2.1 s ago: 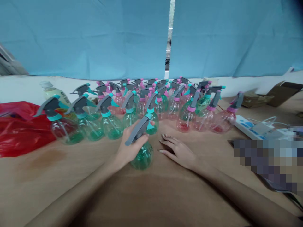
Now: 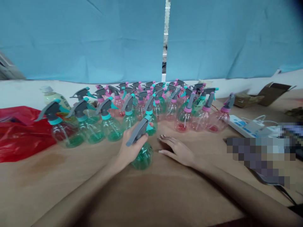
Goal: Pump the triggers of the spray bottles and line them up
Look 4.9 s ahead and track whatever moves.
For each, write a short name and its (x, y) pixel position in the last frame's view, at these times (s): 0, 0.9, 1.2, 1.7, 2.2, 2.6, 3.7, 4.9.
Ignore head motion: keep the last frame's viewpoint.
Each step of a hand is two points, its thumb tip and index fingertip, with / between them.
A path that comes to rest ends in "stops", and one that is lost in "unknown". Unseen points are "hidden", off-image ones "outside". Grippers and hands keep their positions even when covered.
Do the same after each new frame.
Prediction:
green spray bottle with grey and teal trigger: hidden (151, 147) (169, 131) (168, 117) stops
pink spray bottle with grey and pink trigger: (185, 116) (185, 116) (185, 116) (185, 116) (185, 116) (185, 116) (174, 142) hidden
right hand: (162, 153)/(159, 139) (147, 164)/(154, 141) (166, 140)/(173, 126) (164, 125)/(172, 114) (165, 124)/(173, 113) (188, 117)/(195, 112) (169, 154)/(176, 145) (176, 137)/(174, 133)

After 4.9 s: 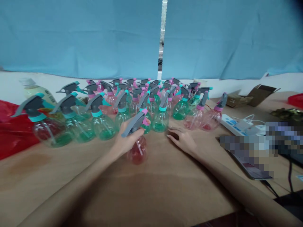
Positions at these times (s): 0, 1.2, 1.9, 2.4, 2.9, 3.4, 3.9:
right hand: (170, 135)/(168, 132) (165, 145)/(162, 137) stops

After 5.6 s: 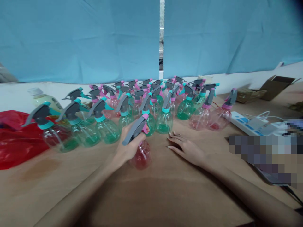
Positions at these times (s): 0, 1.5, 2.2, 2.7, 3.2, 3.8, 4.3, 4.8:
left hand: (144, 134)/(145, 133) (145, 135)/(150, 121) (144, 134)/(149, 126) (144, 135)/(146, 132) (144, 134)/(147, 131) (145, 133)/(149, 125) stops

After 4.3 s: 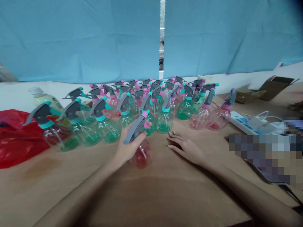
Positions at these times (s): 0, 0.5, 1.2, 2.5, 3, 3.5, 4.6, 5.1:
pink spray bottle with grey and pink trigger: (140, 146) (140, 146) (140, 147) (192, 137) (187, 119) (184, 112) stops
pink spray bottle with grey and pink trigger: (203, 113) (203, 113) (203, 113) (203, 113) (203, 113) (203, 113) (201, 111) (203, 128)
left hand: (145, 132)/(149, 126) (146, 132)/(149, 126) (147, 132)/(147, 134) (211, 128)/(201, 117) (172, 152)/(171, 147) (174, 146)/(175, 144) (187, 135)/(186, 125) (183, 138)/(182, 133)
right hand: (170, 147)/(167, 138) (171, 147)/(167, 138) (170, 148)/(167, 138) (183, 152)/(189, 130) (183, 127)/(190, 116) (180, 120)/(188, 107) (199, 113)/(205, 105) (199, 134)/(205, 124)

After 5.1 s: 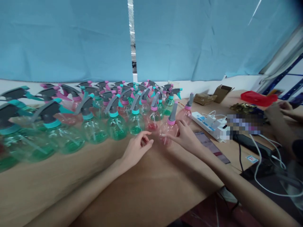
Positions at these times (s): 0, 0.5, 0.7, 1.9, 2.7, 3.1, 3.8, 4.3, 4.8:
pink spray bottle with grey and pink trigger: (169, 129) (122, 158) (107, 162) (90, 165) (94, 162) (92, 162) (92, 162) (90, 163) (93, 161)
left hand: (151, 141)/(151, 136) (128, 149)/(130, 132) (110, 150)/(115, 137) (96, 148)/(102, 146) (101, 148)/(108, 140) (101, 149)/(108, 140) (99, 148)/(100, 146) (98, 149)/(102, 146) (99, 147)/(108, 135)
right hand: (165, 135)/(171, 125) (105, 186)/(119, 154) (92, 194)/(109, 154) (121, 167)/(122, 150) (124, 166)/(123, 149) unknown

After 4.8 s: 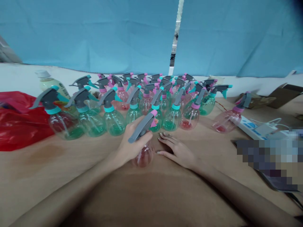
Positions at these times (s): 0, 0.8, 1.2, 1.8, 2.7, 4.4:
left hand: (149, 132)/(157, 123) (150, 131)/(155, 126) (149, 131)/(158, 123) (149, 132)/(152, 130) (149, 129)/(152, 129) (149, 129)/(154, 127)

